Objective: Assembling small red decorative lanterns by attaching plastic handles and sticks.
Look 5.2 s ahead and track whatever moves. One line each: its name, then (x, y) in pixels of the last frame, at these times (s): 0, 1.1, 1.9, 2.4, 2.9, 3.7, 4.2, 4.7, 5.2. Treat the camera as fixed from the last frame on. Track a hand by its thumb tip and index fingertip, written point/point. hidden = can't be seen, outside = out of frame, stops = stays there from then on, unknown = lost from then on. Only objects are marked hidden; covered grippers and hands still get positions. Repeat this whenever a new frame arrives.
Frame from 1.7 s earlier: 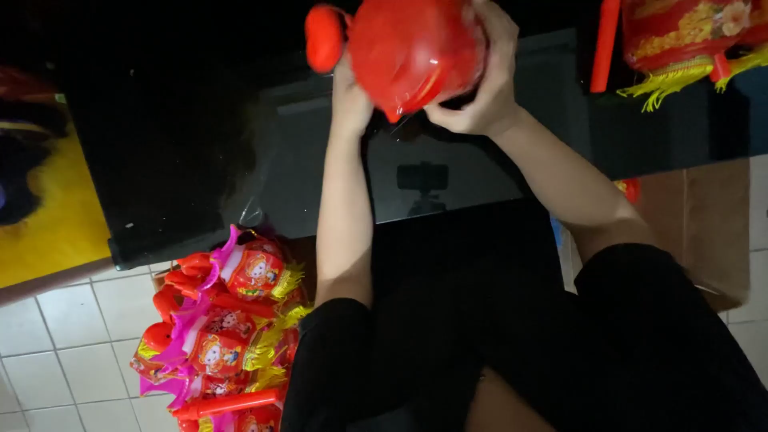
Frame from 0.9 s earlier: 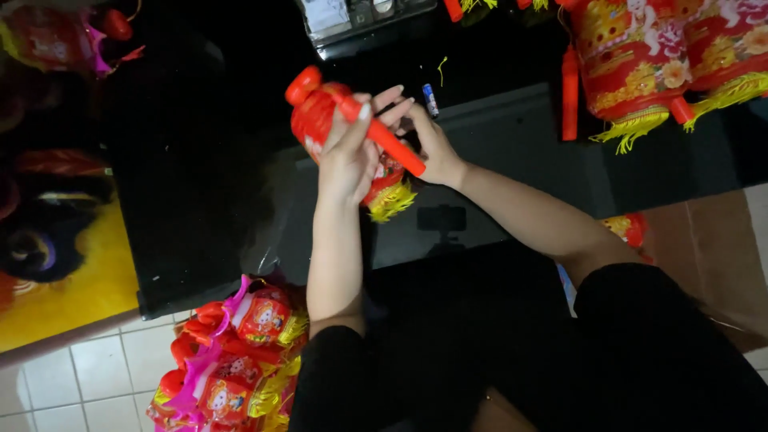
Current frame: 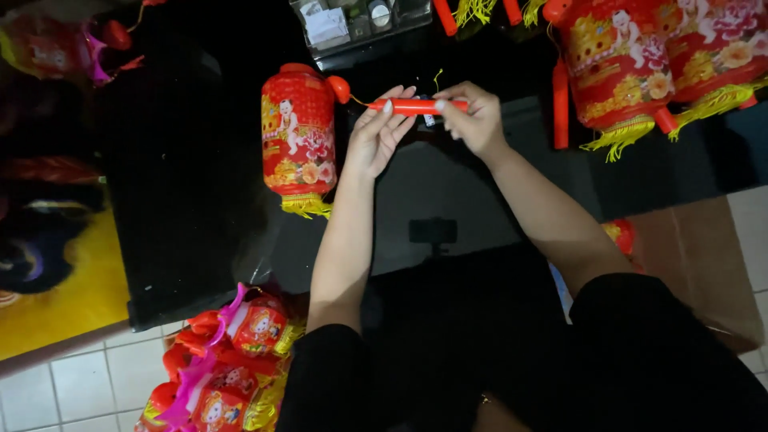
red plastic handle tube: (422, 107) (417, 112) (416, 106) (407, 111) (383, 118) (387, 125) (397, 129) stops
blue and white battery: (428, 119) (428, 119) (428, 119) (428, 119) (428, 119) (430, 112) (428, 81) (424, 87) (425, 91)
left hand: (390, 105)/(401, 89) (383, 101)/(386, 96) (378, 96)/(379, 99) (367, 94)/(371, 106) (366, 101)/(380, 108) (382, 98)/(382, 112) (403, 108)/(392, 122) (408, 113)/(397, 121) (411, 112)/(397, 124)
right hand: (440, 104)/(437, 96) (435, 115)/(432, 101) (425, 115)/(432, 101) (422, 120)/(420, 121) (390, 152)/(393, 129) (422, 131)/(425, 107) (424, 87)/(439, 67) (427, 87)/(434, 65) (426, 94)/(434, 71)

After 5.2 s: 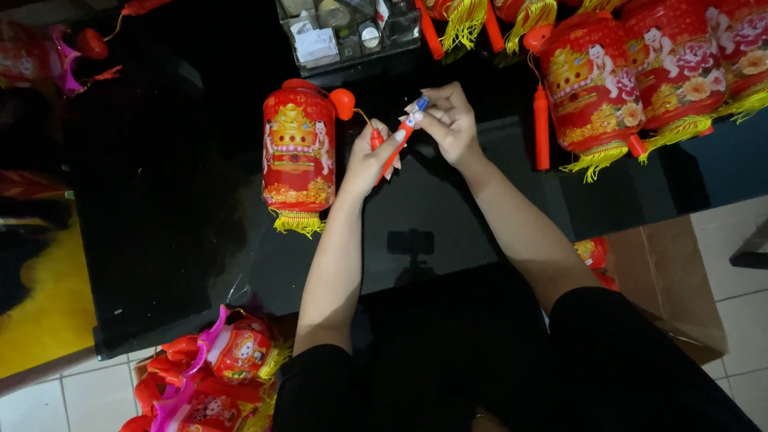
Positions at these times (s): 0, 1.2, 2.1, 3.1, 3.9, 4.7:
red plastic handle tube: (395, 149) (374, 145) (384, 126) (386, 128) (397, 135) (409, 150)
left hand: (402, 132)/(388, 143) (303, 112)/(324, 127) (347, 113)/(349, 103) (362, 115)/(359, 100) (377, 125)/(367, 108) (383, 136)/(374, 110)
right hand: (416, 115)/(424, 93) (387, 150)/(372, 134) (392, 135)/(387, 122) (403, 127)/(391, 132) (388, 148)/(392, 128) (403, 134)/(387, 135)

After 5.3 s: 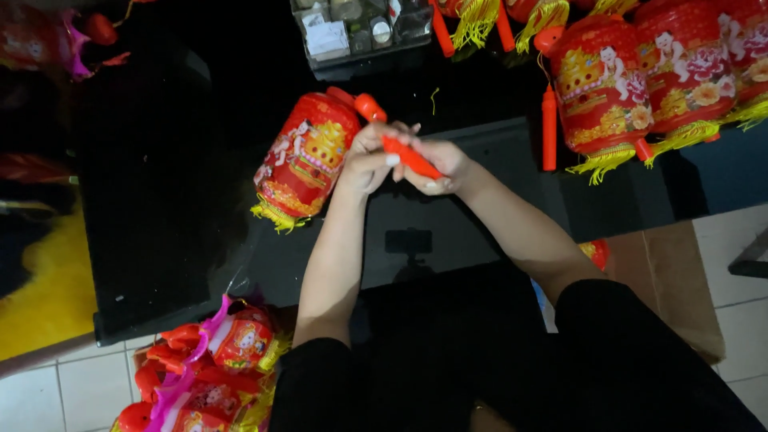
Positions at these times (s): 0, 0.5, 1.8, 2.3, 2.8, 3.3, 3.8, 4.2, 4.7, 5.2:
red lantern with yellow tassel: (306, 156) (324, 150) (381, 140) (394, 166) (433, 211) (407, 208) (398, 182) (343, 189) (319, 191) (319, 191)
red plastic handle tube: (413, 160) (442, 125) (445, 129) (469, 182) (492, 199) (465, 212) (463, 185) (461, 185) (478, 162) (452, 163)
left hand: (397, 161)/(395, 133) (369, 173)/(301, 115) (391, 195)/(337, 114) (383, 198)/(352, 149) (411, 255)/(412, 235) (393, 211)/(402, 187) (342, 174)/(397, 162) (365, 190)/(308, 174) (456, 172)/(445, 159) (422, 145)/(431, 134)
right hand: (414, 138)/(401, 177) (440, 115)/(425, 114) (431, 142)/(424, 121) (456, 185)/(454, 171) (506, 237)/(489, 224) (474, 188)/(452, 181) (471, 160)/(440, 156) (450, 175)/(439, 156) (476, 154)/(470, 138) (472, 164)/(472, 173)

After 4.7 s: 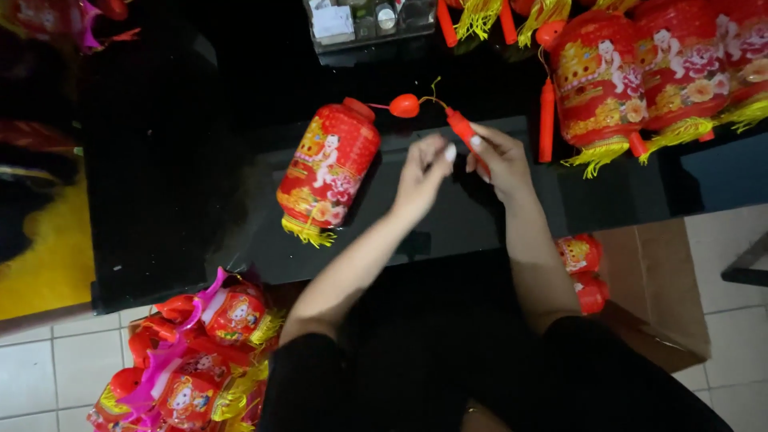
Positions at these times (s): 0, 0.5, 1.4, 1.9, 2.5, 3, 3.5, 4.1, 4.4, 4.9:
red plastic handle tube: (474, 146) (449, 146) (452, 142) (455, 143) (449, 151) (439, 149) (422, 180) (415, 168) (394, 154) (415, 133)
left hand: (451, 153)/(442, 142) (419, 126)/(429, 116) (413, 121)/(427, 125) (414, 125)/(427, 131) (414, 123)/(432, 134) (404, 121)/(416, 134) (396, 121)/(411, 138) (355, 114)/(379, 120) (361, 113)/(383, 123) (363, 113)/(390, 124)
right hand: (472, 138)/(468, 122) (468, 148)/(468, 157) (459, 155)/(472, 140) (463, 148)/(475, 134) (454, 160)/(462, 152) (451, 162)/(452, 155) (426, 166)/(422, 151) (414, 174)/(418, 162) (383, 160)/(380, 149) (410, 131)/(407, 108)

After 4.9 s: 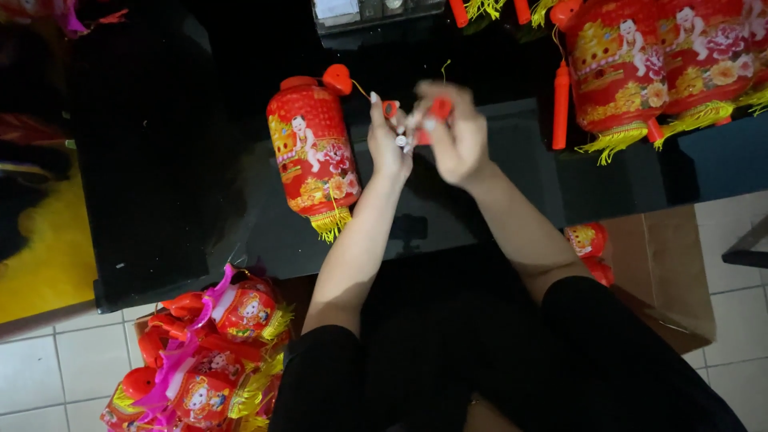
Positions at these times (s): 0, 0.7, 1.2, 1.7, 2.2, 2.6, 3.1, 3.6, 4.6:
red plastic handle tube: (434, 118) (463, 94) (461, 112) (414, 106) (424, 108) (422, 108) (417, 106) (425, 108) (429, 107)
blue and white battery: (401, 140) (443, 88) (442, 81) stops
left hand: (372, 96)/(400, 107) (376, 87)/(389, 91) (400, 97)/(401, 92) (374, 91)/(384, 88) (384, 95)/(384, 86) (383, 95)/(383, 82) (373, 90)/(373, 80) (392, 99)/(390, 82) (401, 98)/(392, 80)
right hand: (429, 115)/(426, 91) (450, 92)/(447, 87) (470, 103)/(466, 87) (425, 117)/(425, 107) (430, 112)/(430, 102) (428, 115)/(426, 104) (427, 118)/(426, 102) (444, 102)/(438, 107) (421, 118)/(428, 106)

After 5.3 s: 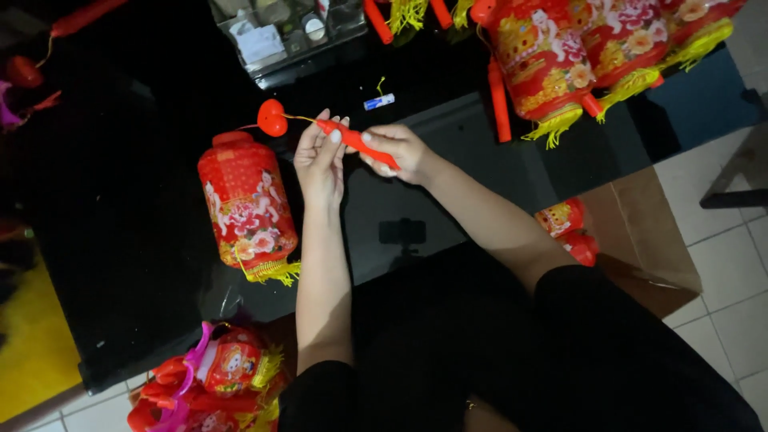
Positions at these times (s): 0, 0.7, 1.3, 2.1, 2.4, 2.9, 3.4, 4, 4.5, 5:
red lantern with yellow tassel: (247, 203) (247, 203) (275, 206) (622, 223) (649, 242) (591, 231) (597, 235) (601, 231) (601, 231) hidden
red plastic handle tube: (370, 148) (380, 159) (389, 139) (602, 237) (672, 270) hidden hidden hidden hidden hidden
red lantern with yellow tassel: (542, 56) (542, 56) (542, 56) (542, 56) (542, 56) (542, 56) (542, 56) (538, 48) (546, 44) (550, 88)
left hand: (339, 133)/(326, 114) (353, 148)/(339, 120) (333, 232)/(241, 187) (616, 257)/(613, 180) (623, 263)/(636, 219) (584, 274)/(578, 249) (586, 269)/(585, 247) (431, 103)/(440, 103) (430, 95)/(411, 71) (437, 93)/(365, 44)
right hand: (364, 138)/(359, 148) (369, 148)/(362, 157) (383, 126)/(372, 125) (613, 264)/(641, 216) (650, 246)/(672, 248) (586, 234)/(614, 250) (638, 209)/(657, 215) (520, 70)/(582, 32) (522, 90)/(613, 33) (564, 180)/(693, 79)

